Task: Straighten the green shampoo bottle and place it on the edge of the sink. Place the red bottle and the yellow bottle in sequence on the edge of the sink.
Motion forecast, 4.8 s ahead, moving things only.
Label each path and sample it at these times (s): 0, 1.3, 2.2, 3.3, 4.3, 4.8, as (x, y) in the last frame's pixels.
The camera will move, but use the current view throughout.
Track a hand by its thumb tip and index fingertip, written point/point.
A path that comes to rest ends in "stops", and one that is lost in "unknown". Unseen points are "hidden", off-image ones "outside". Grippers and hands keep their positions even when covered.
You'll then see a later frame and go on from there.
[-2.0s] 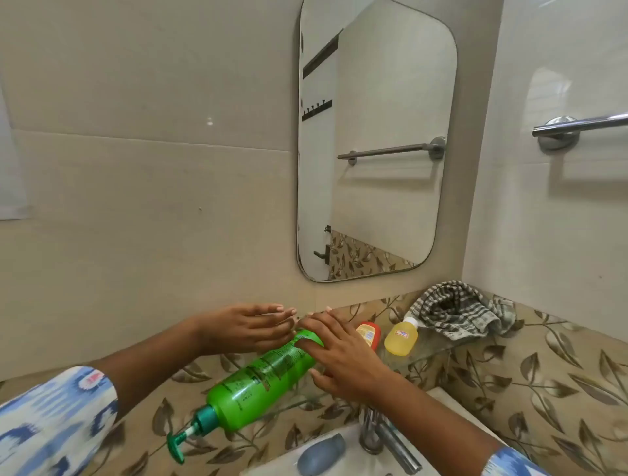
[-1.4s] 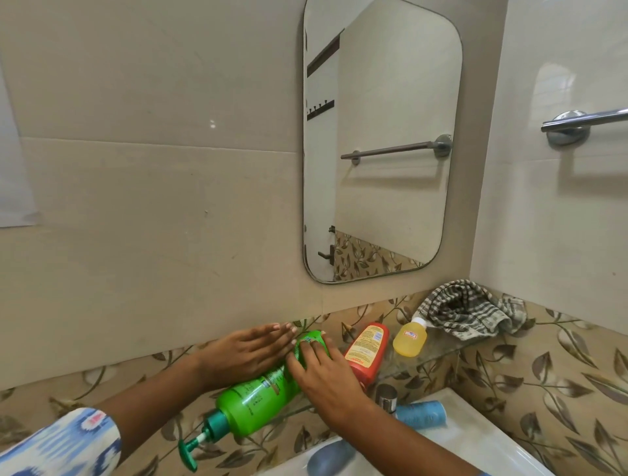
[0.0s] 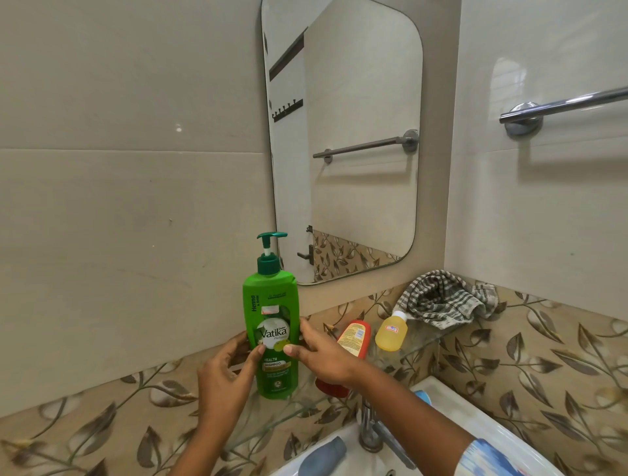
red bottle: (351, 345) (345, 355) (343, 319) (339, 315) stops
small yellow bottle with white cap: (391, 332) (391, 332) (391, 332) (393, 333) (389, 316) (388, 316)
left hand: (261, 348)/(255, 330) (348, 425)/(342, 387) (346, 268)/(341, 265) (382, 331)/(383, 312) (394, 442)/(384, 397) (398, 447)/(386, 392)
right hand: (283, 343)/(279, 315) (376, 352)/(350, 325) (345, 344)/(337, 331) (406, 333)/(380, 308) (388, 325)/(387, 305) (390, 335)/(398, 307)

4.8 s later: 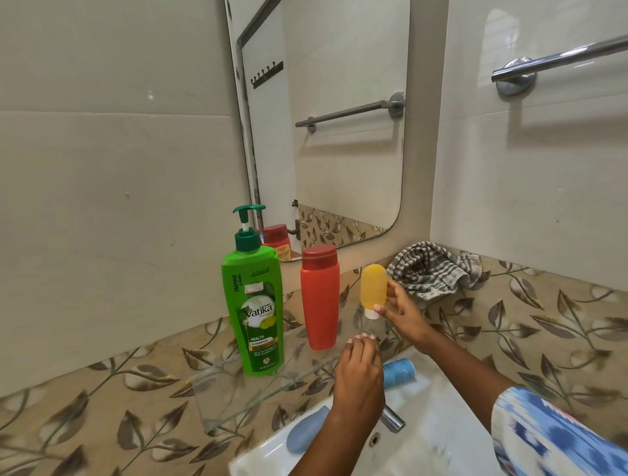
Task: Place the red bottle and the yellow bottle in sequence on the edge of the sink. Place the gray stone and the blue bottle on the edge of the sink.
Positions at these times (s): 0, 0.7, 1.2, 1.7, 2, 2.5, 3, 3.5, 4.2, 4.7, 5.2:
gray stone-shaped bottle: (307, 431) (303, 430) (300, 433) (317, 418) stops
blue bottle with white pump: (397, 373) (397, 373) (397, 373) (397, 373) (397, 373) (397, 373) (389, 373) (382, 372) (395, 361) (406, 352) (406, 352)
left hand: (381, 415)/(370, 363) outside/(302, 474) outside/(289, 468) outside/(294, 465) outside/(300, 472) outside/(347, 463) (406, 461)/(392, 419) (407, 451)/(391, 416) (412, 428)/(394, 415) (418, 418)/(400, 420) (448, 404)/(433, 389)
right hand: (374, 308)/(383, 280) (331, 437)/(318, 420) (321, 426)/(312, 412) (312, 442)/(319, 421) (317, 447)/(317, 412) (358, 465)/(358, 445) (412, 381)/(406, 359) (394, 381)/(390, 360) (389, 380)/(399, 359) (443, 299)/(430, 278) (473, 243)/(470, 241)

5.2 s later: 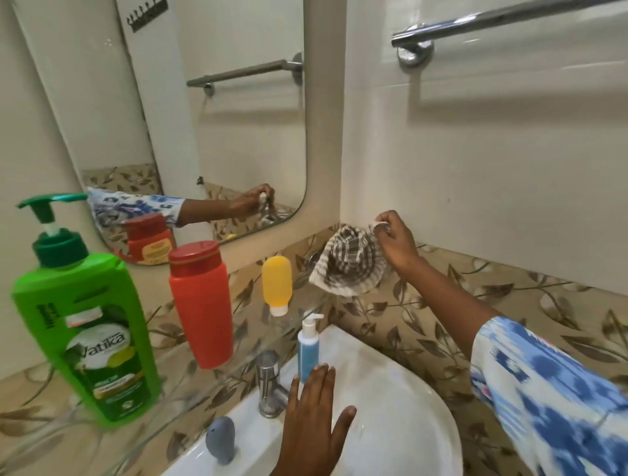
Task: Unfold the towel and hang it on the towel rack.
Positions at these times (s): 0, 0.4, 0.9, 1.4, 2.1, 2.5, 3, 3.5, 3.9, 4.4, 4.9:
checkered towel: (350, 260) (417, 291) (475, 257) (588, 272) (521, 189) (535, 181) (538, 118) (562, 111) (521, 121) (532, 126) (550, 118)
left hand: (353, 399)/(341, 382) (419, 287)/(382, 250) (429, 251)/(426, 248) (586, 152)/(583, 110) (608, 7)/(623, 13) outside/(548, 16) outside (488, 4)/outside (474, 7)/(458, 27) outside/(456, 18) outside/(428, 28)
right hand: (376, 226)/(373, 224) (401, 188)/(404, 184) (518, 157)/(534, 160) (567, 124)/(568, 92) (581, 194)/(562, 205) outside/(623, 137) outside outside outside (608, 7)/outside outside

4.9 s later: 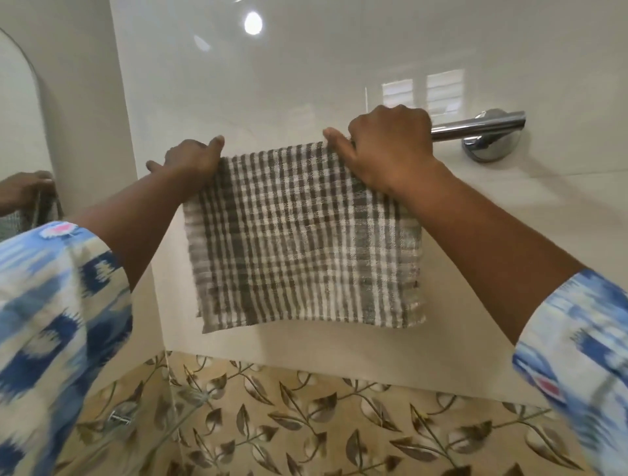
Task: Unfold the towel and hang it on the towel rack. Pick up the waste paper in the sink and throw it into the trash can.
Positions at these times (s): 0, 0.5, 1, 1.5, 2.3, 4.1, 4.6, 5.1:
checkered towel: (304, 238) (320, 240) (316, 229) (316, 229) hidden hidden hidden hidden
left hand: (216, 136)/(203, 160) (204, 138)/(207, 165) (176, 241)/(179, 231) outside outside unknown
right hand: (323, 125)/(366, 147) (342, 127)/(373, 136) (282, 224)/(284, 204) outside outside unknown

